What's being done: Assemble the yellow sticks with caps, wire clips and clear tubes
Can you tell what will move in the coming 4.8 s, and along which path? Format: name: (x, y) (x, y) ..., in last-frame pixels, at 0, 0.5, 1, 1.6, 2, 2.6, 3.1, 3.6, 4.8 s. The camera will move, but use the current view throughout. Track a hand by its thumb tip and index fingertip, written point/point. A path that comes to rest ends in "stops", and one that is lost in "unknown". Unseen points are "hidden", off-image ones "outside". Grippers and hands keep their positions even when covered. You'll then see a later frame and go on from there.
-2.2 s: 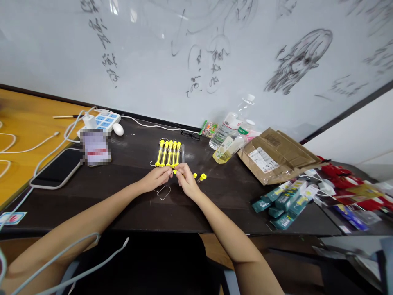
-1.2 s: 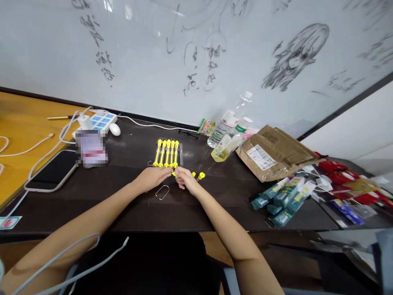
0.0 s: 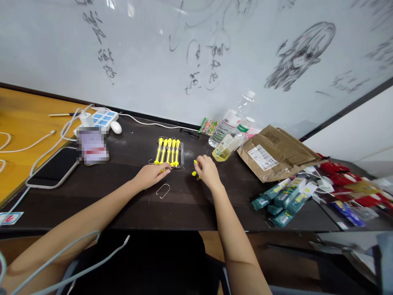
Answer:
yellow plastic stick: (162, 171) (164, 172) (162, 166) (172, 173) (174, 168) (173, 169) (168, 170) (170, 174) (172, 176)
yellow round cap: (195, 163) (194, 174) (194, 175) (198, 174) hidden hidden hidden hidden hidden
small wire clip: hidden hidden (142, 189) hidden hidden (161, 179) (175, 173) hidden hidden
left hand: (206, 166)/(207, 164) (207, 167)/(206, 166) (198, 164)/(205, 161) (207, 170)/(212, 163) (206, 163)/(211, 160) (210, 169)/(213, 167) (205, 167)/(205, 167) (209, 174)/(211, 168) (212, 181)/(209, 175)
right hand: (234, 159)/(235, 162) (230, 169)/(230, 169) (229, 171)/(230, 171) (211, 171)/(210, 168) (222, 159)/(222, 159) (219, 159)/(216, 160) (218, 163)/(217, 170) (212, 170)/(215, 170) (211, 167)/(212, 172)

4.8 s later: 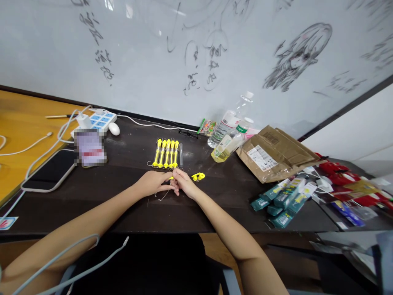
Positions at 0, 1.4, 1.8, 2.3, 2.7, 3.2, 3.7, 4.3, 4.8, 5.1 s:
yellow plastic stick: (170, 178) (171, 177) (171, 179) (171, 177) (172, 178) (172, 179) (174, 190) (162, 163) (169, 170) (172, 178)
yellow round cap: hidden hidden hidden hidden hidden hidden (176, 191) (176, 185) (175, 180) (174, 178)
small wire clip: hidden hidden hidden hidden hidden hidden (181, 173) (168, 186) stops
left hand: (211, 182)/(208, 176) (212, 181)/(208, 177) (212, 181)/(207, 178) (212, 182)/(205, 176) (212, 182)/(205, 175) (212, 181)/(204, 176) (215, 186)/(205, 183) (198, 160)/(200, 164) (204, 168)/(210, 154) (209, 174)/(215, 157)
right hand: (210, 168)/(211, 173) (210, 165)/(210, 173) (210, 166)/(210, 174) (210, 165)/(209, 173) (211, 165)/(212, 172) (212, 163)/(214, 172) (219, 159)/(221, 168) (204, 172)/(207, 178) (204, 175)/(206, 164) (204, 179)/(202, 174)

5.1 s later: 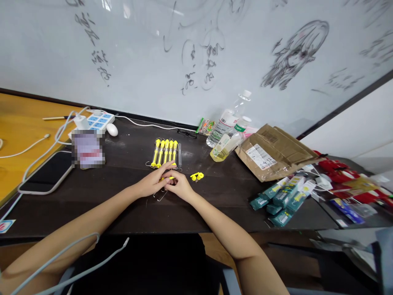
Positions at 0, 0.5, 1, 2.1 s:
yellow plastic stick: (170, 178) (165, 167) (164, 166) (175, 170)
yellow round cap: (173, 178) (188, 163) (186, 171) hidden
left hand: (207, 174)/(213, 156) (202, 165)/(206, 161) (202, 162)/(202, 163) (208, 182)/(213, 175)
right hand: (202, 179)/(200, 173) (222, 160)/(227, 157) (222, 166)/(225, 166) (213, 163)/(213, 168)

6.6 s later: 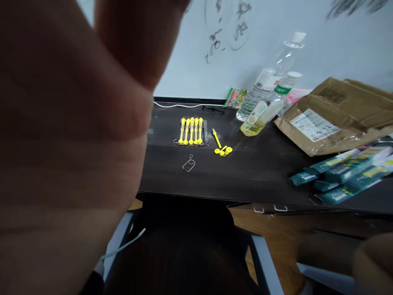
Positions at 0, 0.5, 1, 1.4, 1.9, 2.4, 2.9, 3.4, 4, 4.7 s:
yellow stick with caps: (200, 131) (200, 131) (200, 131) (200, 131) (200, 131) (200, 131) (200, 131) (195, 132) (189, 133) (189, 146)

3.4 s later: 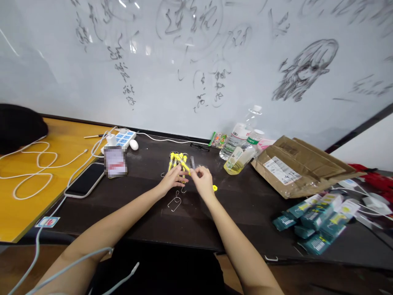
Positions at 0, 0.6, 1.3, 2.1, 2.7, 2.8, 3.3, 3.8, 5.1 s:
yellow stick with caps: (185, 166) (178, 167) (177, 181) (180, 179) (179, 178) (178, 178) (178, 178) (177, 178) (182, 175)
small wire hook: (184, 188) hidden hidden hidden hidden hidden hidden (189, 178) hidden
left hand: (219, 162)/(222, 161) (213, 169)/(215, 163) (219, 183)/(220, 172) (218, 178)/(220, 172) (217, 178)/(219, 173) (217, 178)/(219, 173) (216, 177)/(219, 172) (217, 177)/(219, 172) (216, 175)/(219, 162)
right hand: (229, 165)/(232, 173) (216, 175)/(214, 177) (221, 171)/(222, 178) (223, 171)/(221, 172) (221, 173)/(220, 169) (221, 173)/(220, 169) (220, 172)/(221, 168) (231, 165)/(232, 164) (220, 175)/(221, 168)

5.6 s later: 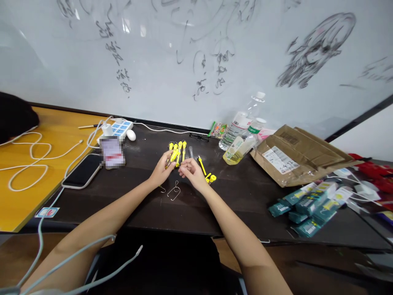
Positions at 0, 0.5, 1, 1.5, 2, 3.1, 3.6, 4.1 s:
yellow stick with caps: (174, 157) (181, 163) (182, 164) (180, 163) (179, 163) (180, 164) (180, 167) (181, 170)
left hand: (214, 157)/(212, 144) (218, 164)/(219, 155) (218, 163)/(221, 157) (217, 162)/(220, 155) (217, 163)/(218, 155) (218, 164)/(218, 159) (217, 167)/(218, 160) (219, 171)/(220, 165)
right hand: (219, 163)/(220, 160) (219, 161)/(220, 166) (221, 162)/(223, 169) (221, 162)/(224, 169) (219, 163)/(222, 167) (219, 161)/(221, 161) (221, 164)/(217, 161) (222, 167)/(218, 167)

